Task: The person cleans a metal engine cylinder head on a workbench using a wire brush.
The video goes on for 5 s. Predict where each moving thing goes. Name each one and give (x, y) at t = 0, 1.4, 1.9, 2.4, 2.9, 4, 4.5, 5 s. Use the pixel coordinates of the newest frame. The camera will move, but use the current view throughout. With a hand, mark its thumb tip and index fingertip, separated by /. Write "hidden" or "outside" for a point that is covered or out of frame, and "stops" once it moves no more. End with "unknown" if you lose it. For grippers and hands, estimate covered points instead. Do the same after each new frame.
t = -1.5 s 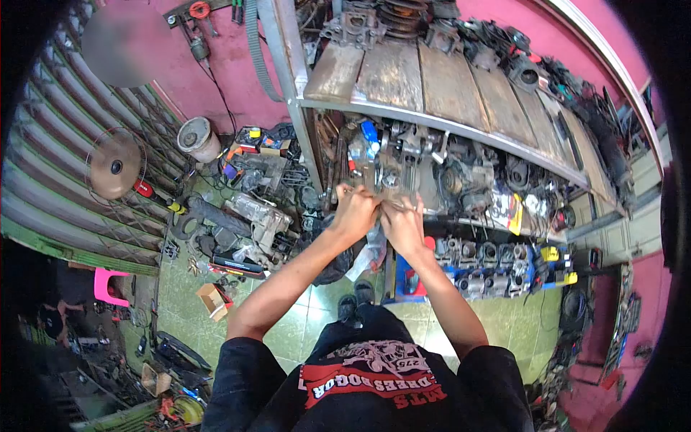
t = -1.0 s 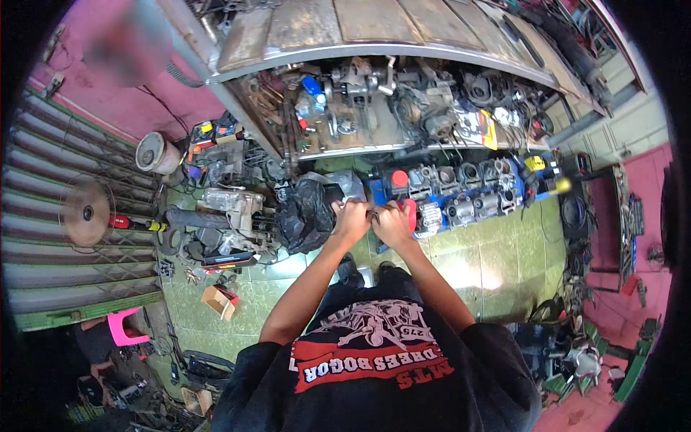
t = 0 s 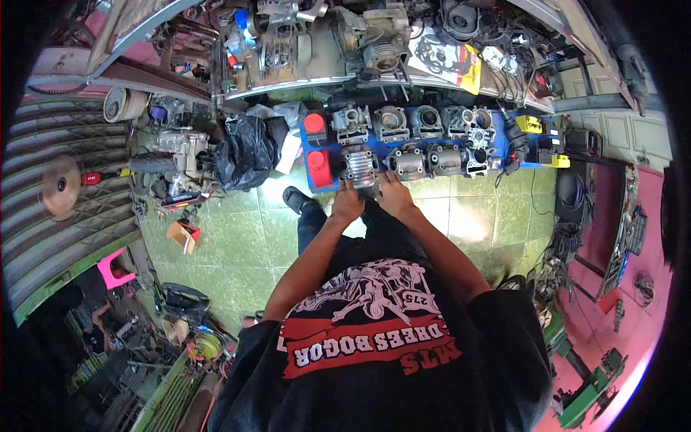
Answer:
silver finned cylinder head: (358, 166) (360, 167) (365, 168) (393, 157) (403, 62) outside outside outside
left hand: (362, 199)/(349, 179) (358, 187)/(345, 167) (361, 188)/(350, 169) (385, 185)/(374, 156) (373, 116)/(368, 73) outside outside outside
right hand: (379, 196)/(377, 174) (372, 186)/(375, 167) (377, 190)/(382, 170) (406, 183)/(415, 160) (424, 115)/(441, 82) outside outside outside

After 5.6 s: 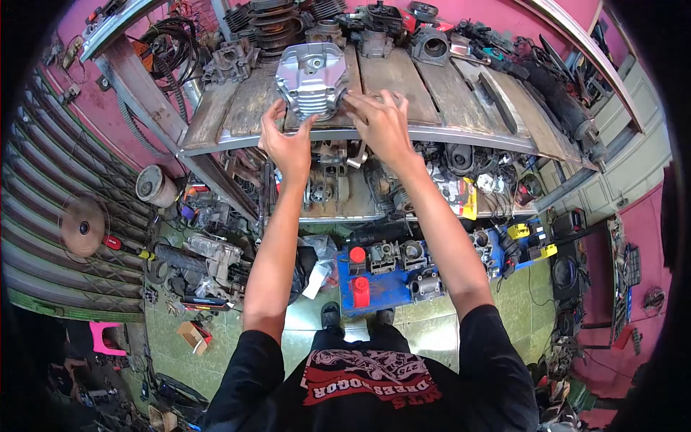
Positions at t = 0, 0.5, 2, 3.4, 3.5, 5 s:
long-handled wire brush: (498, 102) (498, 102) (494, 109) (439, 63) (419, 61) (304, 67)
left hand: (319, 118)/(280, 102) (368, 128)/(363, 122) (496, 148)/(501, 135) (437, 151)/(442, 140) (414, 153)/(418, 141) (310, 114)/(289, 98)
right hand: (351, 115)/(346, 96) (376, 118)/(374, 103) (504, 148)/(505, 132) (435, 106)/(458, 94) (411, 105)/(431, 97) (298, 109)/(299, 73)

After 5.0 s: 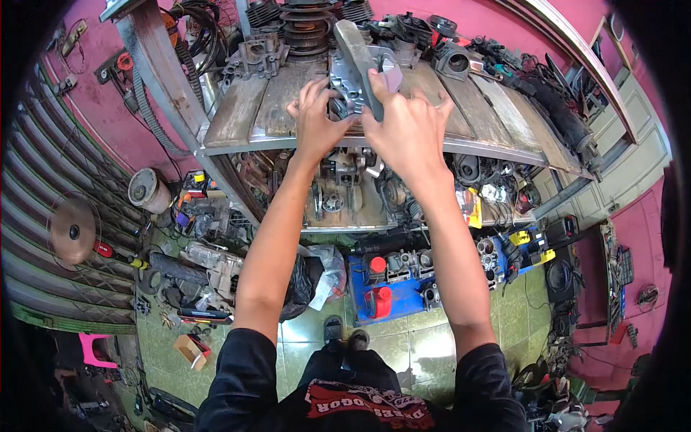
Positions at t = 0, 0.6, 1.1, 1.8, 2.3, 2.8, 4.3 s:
long-handled wire brush: (361, 69) (374, 72) (348, 72) (339, 67) (358, 81) (364, 92) (332, 90)
left hand: (358, 118)/(337, 99) (363, 121)/(324, 69) (353, 115)/(325, 66) (354, 117)/(324, 66) (360, 121)/(329, 58) (355, 116)/(326, 50) (343, 112)/(315, 56)
right hand: (370, 111)/(373, 74) (380, 112)/(385, 77) (365, 108)/(366, 71) (348, 102)/(353, 67) (362, 122)/(371, 83) (368, 139)/(373, 97) (347, 135)/(339, 95)

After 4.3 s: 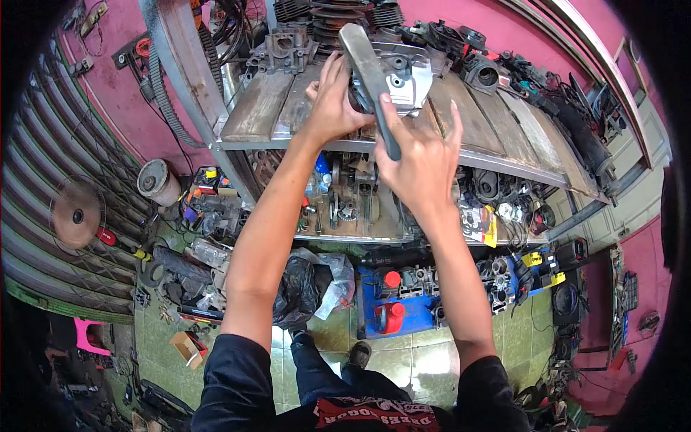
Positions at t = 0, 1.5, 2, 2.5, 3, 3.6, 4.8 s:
silver finned cylinder head: (391, 80) (392, 82) (395, 81) (408, 89) (398, 82) stops
long-handled wire brush: (373, 89) (383, 97) (401, 126) (417, 97) (400, 104) (386, 113) (421, 95)
left hand: (375, 116)/(351, 53) (375, 118)/(350, 53) (376, 122)/(355, 52) (374, 120)/(375, 51) (374, 120)/(361, 50) stops
right hand: (384, 141)/(381, 95) (387, 153)/(393, 107) (397, 176)/(408, 132) (404, 155)/(424, 109) (400, 157)/(412, 115) (385, 169)/(397, 125) (406, 153)/(425, 112)

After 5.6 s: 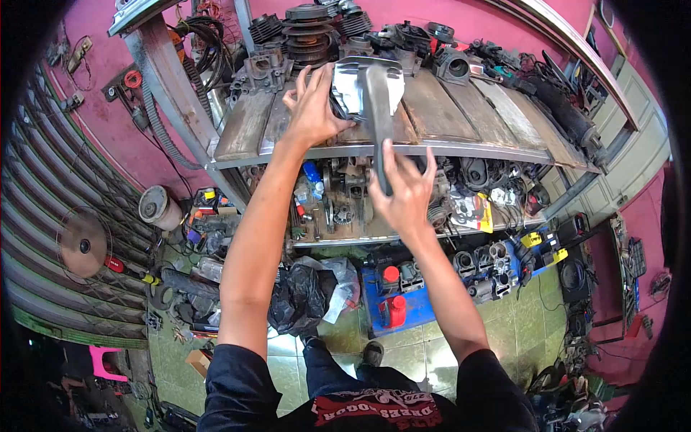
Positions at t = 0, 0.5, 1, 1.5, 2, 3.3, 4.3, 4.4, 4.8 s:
long-handled wire brush: (381, 127) (366, 135) (374, 103) (372, 121) (389, 108) (406, 119) (349, 107) (352, 113) (364, 134)
right hand: (374, 175)/(386, 137) (369, 183)/(376, 143) (372, 150)/(381, 108) (372, 164)/(380, 125) (379, 160)/(396, 117) (388, 168)/(409, 132) (352, 158)/(358, 119) (357, 164)/(361, 125) (368, 180)/(372, 141)

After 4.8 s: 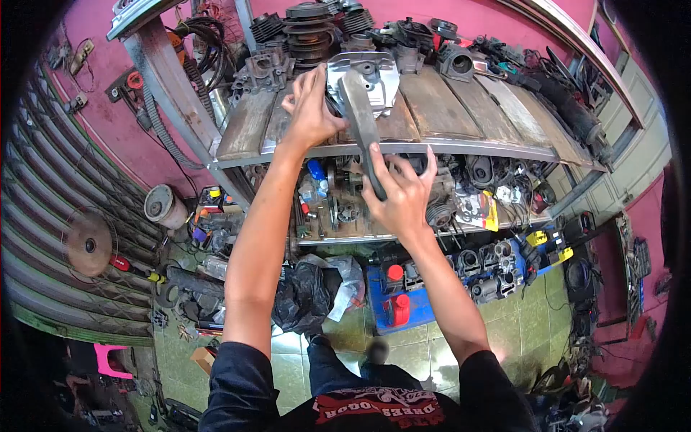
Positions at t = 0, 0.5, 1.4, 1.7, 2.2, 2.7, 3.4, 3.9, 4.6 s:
long-handled wire brush: (364, 132) (376, 107) (389, 99) (380, 106) (367, 127) (377, 112) (389, 124) (409, 104) (394, 127)
right hand: (369, 178)/(372, 140) (373, 156)/(381, 114) (381, 152)/(391, 112) (375, 157)/(387, 115) (369, 176)/(375, 139) (379, 160)/(386, 120) (386, 174)/(397, 133) (393, 146)/(415, 110) (378, 173)/(398, 136)

